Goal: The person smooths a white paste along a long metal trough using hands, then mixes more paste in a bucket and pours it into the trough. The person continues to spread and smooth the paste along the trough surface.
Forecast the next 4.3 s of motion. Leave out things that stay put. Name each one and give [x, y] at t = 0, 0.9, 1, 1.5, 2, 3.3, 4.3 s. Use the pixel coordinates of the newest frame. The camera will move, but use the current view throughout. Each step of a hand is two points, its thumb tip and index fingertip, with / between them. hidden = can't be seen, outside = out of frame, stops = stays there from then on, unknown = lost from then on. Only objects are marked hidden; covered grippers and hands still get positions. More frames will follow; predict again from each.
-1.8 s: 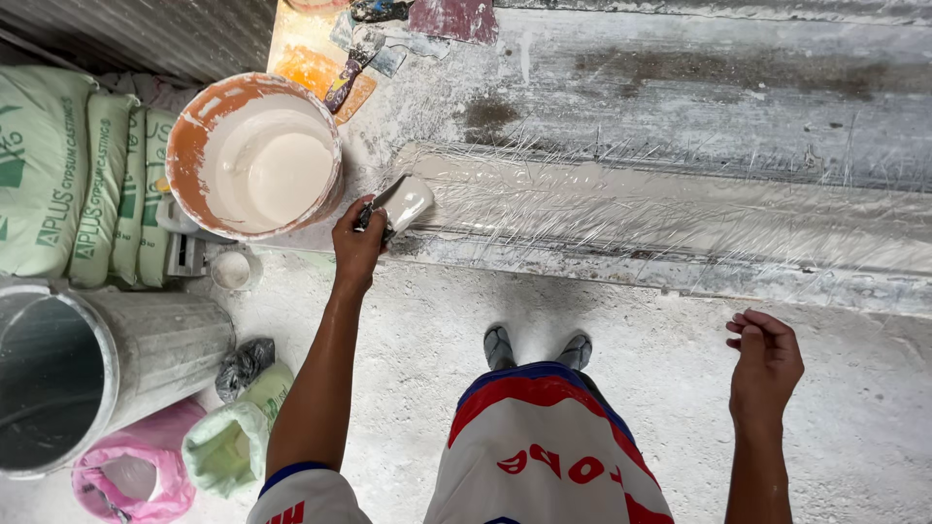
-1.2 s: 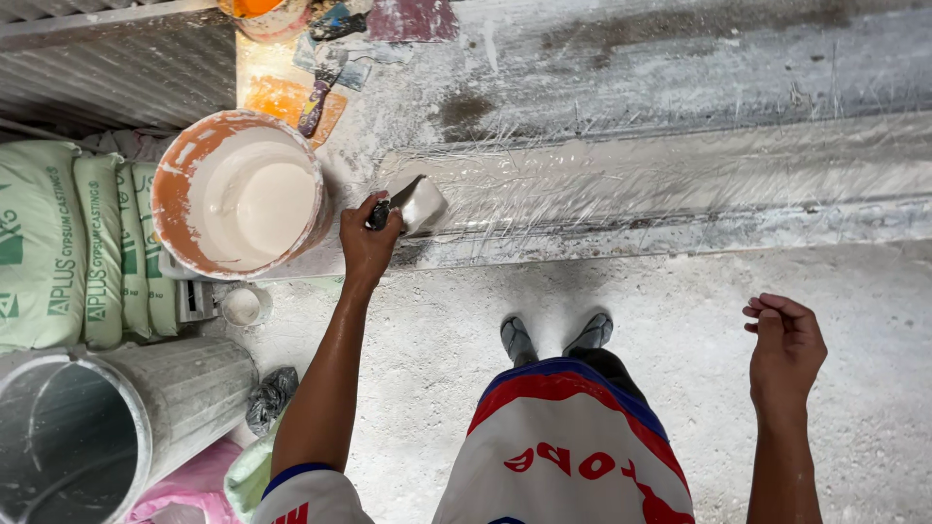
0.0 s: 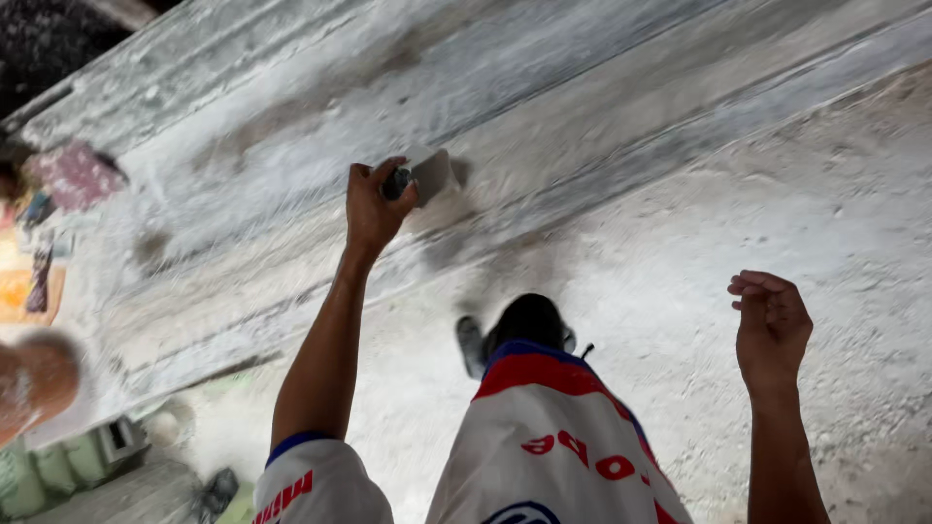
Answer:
small rectangular metal scoop with black handle: [424, 178] [636, 47] [659, 23] outside outside [552, 66] [369, 215]
left hand: [413, 189]/[400, 166] outside outside outside outside [662, 2]/outside [338, 246]/[309, 247]
right hand: [750, 290]/[745, 281] outside outside outside outside outside [405, 104]/[400, 98]

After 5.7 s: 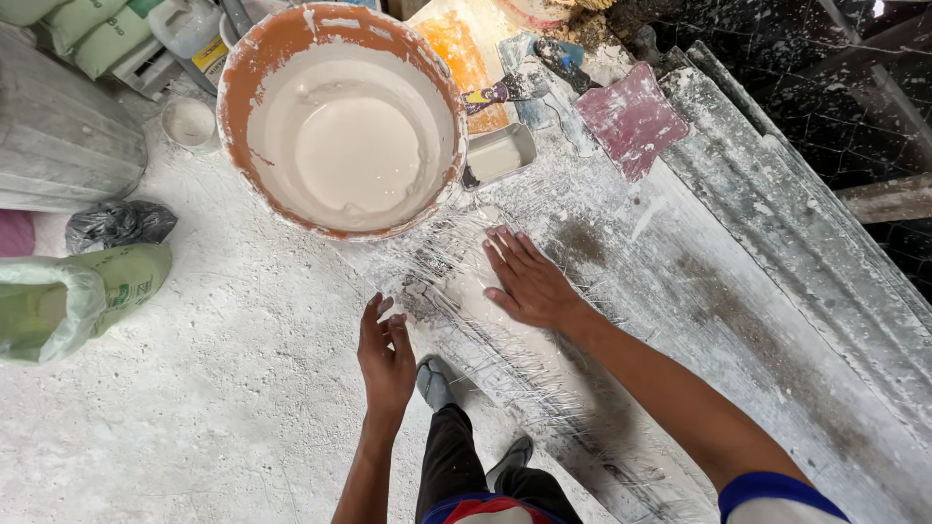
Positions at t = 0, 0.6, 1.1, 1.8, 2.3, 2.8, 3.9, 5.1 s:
left hand: [395, 317]/[379, 291] [462, 373]/[441, 343] outside/[648, 523] outside outside outside outside outside
right hand: [487, 289]/[490, 241] [514, 331]/[515, 279] [722, 480]/[712, 420] outside outside outside outside outside

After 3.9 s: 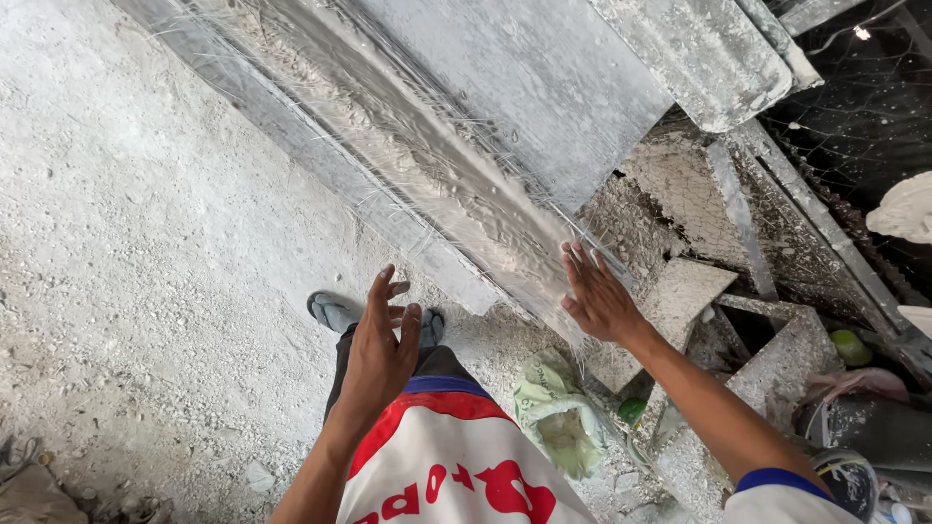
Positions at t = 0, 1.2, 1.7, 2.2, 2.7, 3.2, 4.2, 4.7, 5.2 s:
left hand: [416, 309]/[389, 266] [430, 318]/[401, 273] [411, 323]/[381, 282] [397, 321]/[366, 282] [394, 303]/[363, 265] [343, 268]/[310, 229] [342, 232]/[306, 192] [270, 180]/[228, 141] [206, 101]/[160, 57]
right hand: [570, 297]/[569, 250] [530, 296]/[539, 255] [459, 231]/[462, 184] [537, 315]/[539, 277] [452, 227]/[451, 180] [395, 166]/[391, 118] [348, 135]/[338, 80] [250, 12]/outside [338, 88]/[337, 38]

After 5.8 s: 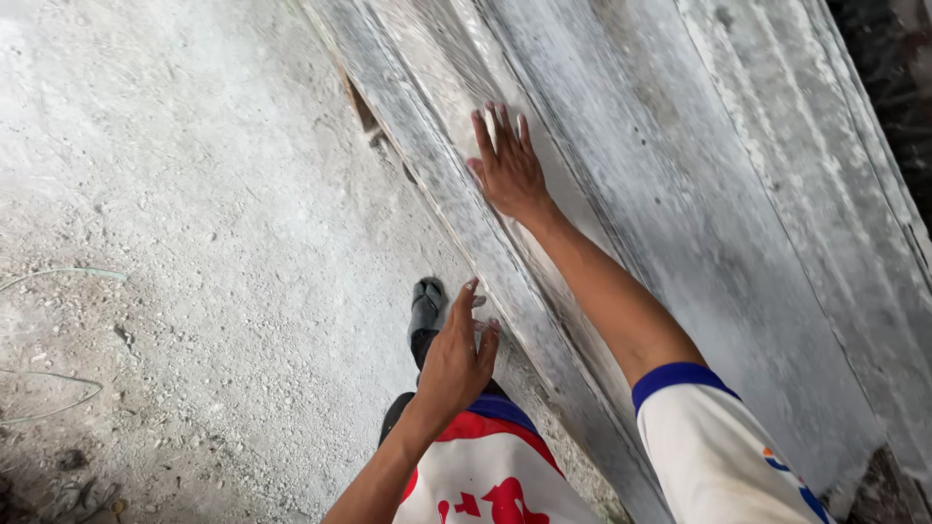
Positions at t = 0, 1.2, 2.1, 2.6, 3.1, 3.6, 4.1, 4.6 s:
left hand: [495, 328]/[467, 281] [400, 97]/[377, 59] outside outside outside outside outside outside
right hand: [468, 163]/[477, 114] outside outside outside outside outside outside outside

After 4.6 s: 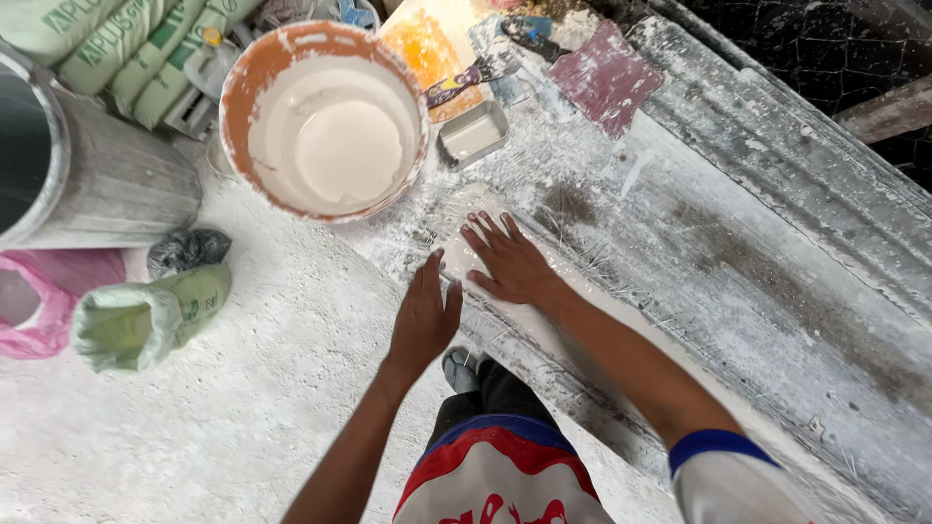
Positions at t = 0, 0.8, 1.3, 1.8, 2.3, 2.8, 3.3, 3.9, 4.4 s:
left hand: [459, 285]/[441, 250] [432, 207]/[435, 201] [392, 176]/[438, 173] [489, 241]/[531, 258] [435, 208]/[469, 218] [485, 253]/[517, 266] [555, 320]/[582, 339] [661, 367]/[688, 379] [728, 419]/[763, 421]
right hand: [468, 274]/[466, 225] [457, 239]/[467, 200] [471, 248]/[508, 236] [487, 275]/[530, 266] [463, 251]/[501, 238] [523, 300]/[555, 314] [555, 355]/[584, 366] [665, 405]/[691, 407] [727, 428]/[754, 431]

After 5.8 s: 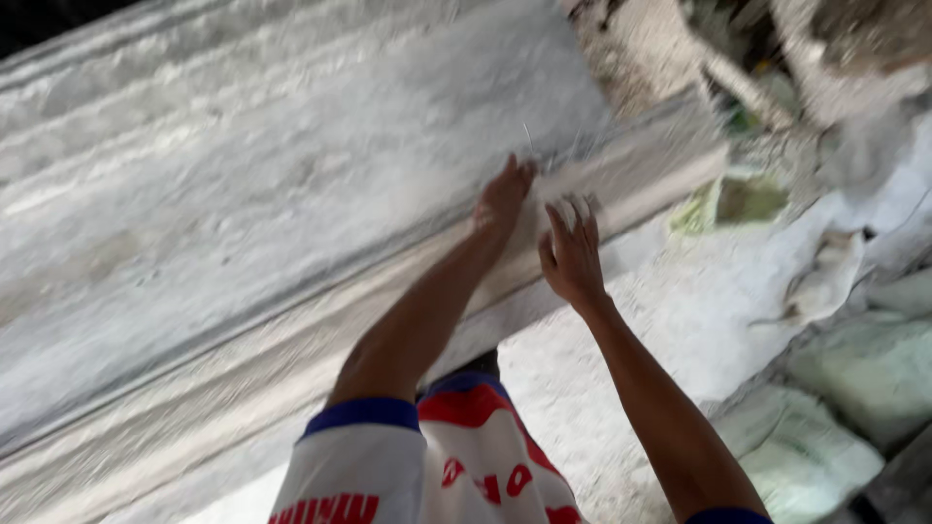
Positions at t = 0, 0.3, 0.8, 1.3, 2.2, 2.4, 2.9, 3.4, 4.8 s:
left hand: [490, 201]/[534, 176] [580, 195]/[616, 169] [647, 178]/[676, 149] [636, 133]/[647, 98] [602, 236]/[587, 216] [622, 225]/[607, 209] [677, 176]/[664, 132] [674, 156]/[671, 147] [672, 189]/[643, 173]
right hand: [545, 234]/[549, 204] [680, 194]/[697, 170] [681, 139]/[677, 113] [645, 96]/[633, 94] [651, 159]/[646, 146] [667, 147]/[665, 134] [640, 126]/[626, 128] [711, 135]/[696, 144] [651, 158]/[648, 142]

